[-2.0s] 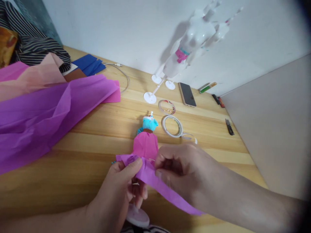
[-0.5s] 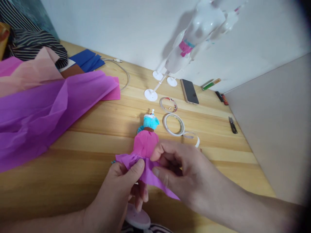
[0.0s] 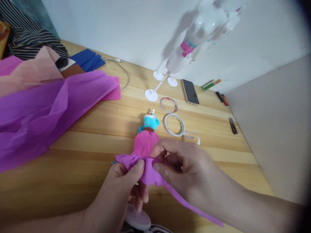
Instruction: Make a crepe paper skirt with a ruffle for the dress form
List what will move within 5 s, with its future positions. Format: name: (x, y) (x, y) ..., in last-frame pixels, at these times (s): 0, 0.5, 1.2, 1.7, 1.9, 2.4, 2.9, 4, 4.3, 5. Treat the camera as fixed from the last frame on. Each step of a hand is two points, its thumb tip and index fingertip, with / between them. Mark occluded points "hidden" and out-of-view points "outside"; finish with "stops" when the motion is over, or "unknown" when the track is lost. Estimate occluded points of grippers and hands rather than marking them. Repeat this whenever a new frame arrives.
left hand: (149, 158)/(145, 182) (150, 158)/(147, 180) (150, 159)/(146, 180) (149, 159)/(146, 181) (148, 158)/(146, 180) (148, 158)/(146, 180) (148, 157)/(145, 179) (153, 160)/(150, 176) (151, 161)/(150, 180) (152, 163)/(150, 180)
right hand: (154, 163)/(152, 170) (158, 167)/(154, 174) (157, 168)/(151, 173) (160, 166)/(158, 175) (164, 165)/(155, 173) (165, 167)/(160, 180) (163, 167)/(158, 177) (165, 167)/(165, 172) (160, 167)/(163, 181) (157, 168)/(155, 181)

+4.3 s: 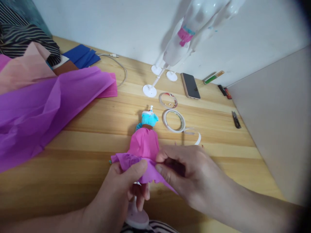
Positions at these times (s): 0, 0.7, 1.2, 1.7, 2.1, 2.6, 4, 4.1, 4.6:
small dress form with blue top and pink skirt: (144, 143) (143, 143) (143, 143) (142, 143) (142, 143) (143, 144) (143, 144) (142, 144) (138, 140)
purple crepe paper ruffle strip: (151, 172) (148, 173) (149, 170) (149, 171) (148, 171) (148, 173) (147, 172) (147, 172) (143, 157)
left hand: (148, 159)/(148, 178) (149, 162)/(148, 179) (147, 163)/(147, 178) (146, 162)/(146, 176) (146, 159)/(144, 177) (146, 160)/(143, 177) (144, 157)/(136, 173) (143, 156)/(136, 172) (140, 152)/(138, 162)
right hand: (158, 165)/(161, 180) (154, 166)/(152, 180) (154, 165)/(158, 174) (170, 171)/(150, 166) (171, 166)/(166, 177) (165, 173)/(161, 183) (170, 165)/(158, 173) (169, 164)/(151, 167) (154, 148)/(142, 151)

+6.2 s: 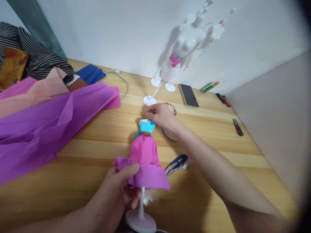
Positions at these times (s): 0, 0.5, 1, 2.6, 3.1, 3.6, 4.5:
small dress form with blue top and pink skirt: (144, 151) (133, 151) (127, 153) (146, 161) (146, 159) (147, 157) (142, 158)
purple crepe paper ruffle strip: (147, 176) (136, 177) (128, 179) (164, 174) (162, 177) (167, 172) (157, 175)
left hand: (139, 162)/(137, 176) (143, 195)/(145, 199) (97, 150)/(112, 148) (145, 143)/(151, 149) unknown
right hand: (147, 115)/(145, 117) (129, 111)/(127, 111) (148, 188)/(145, 196) (180, 174)/(185, 185) (179, 184)/(180, 184) (186, 173)/(186, 173) (165, 197)/(169, 201)

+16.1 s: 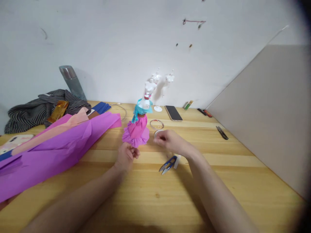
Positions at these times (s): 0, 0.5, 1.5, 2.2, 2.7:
left hand: (132, 144)/(131, 147) (134, 148)/(134, 149) (138, 143)/(134, 143) (147, 142)/(142, 142) (143, 140)/(139, 140)
right hand: (154, 141)/(160, 145) (149, 131)/(143, 125) (150, 131)/(152, 135) (152, 137)/(154, 139) (150, 137)/(152, 138)

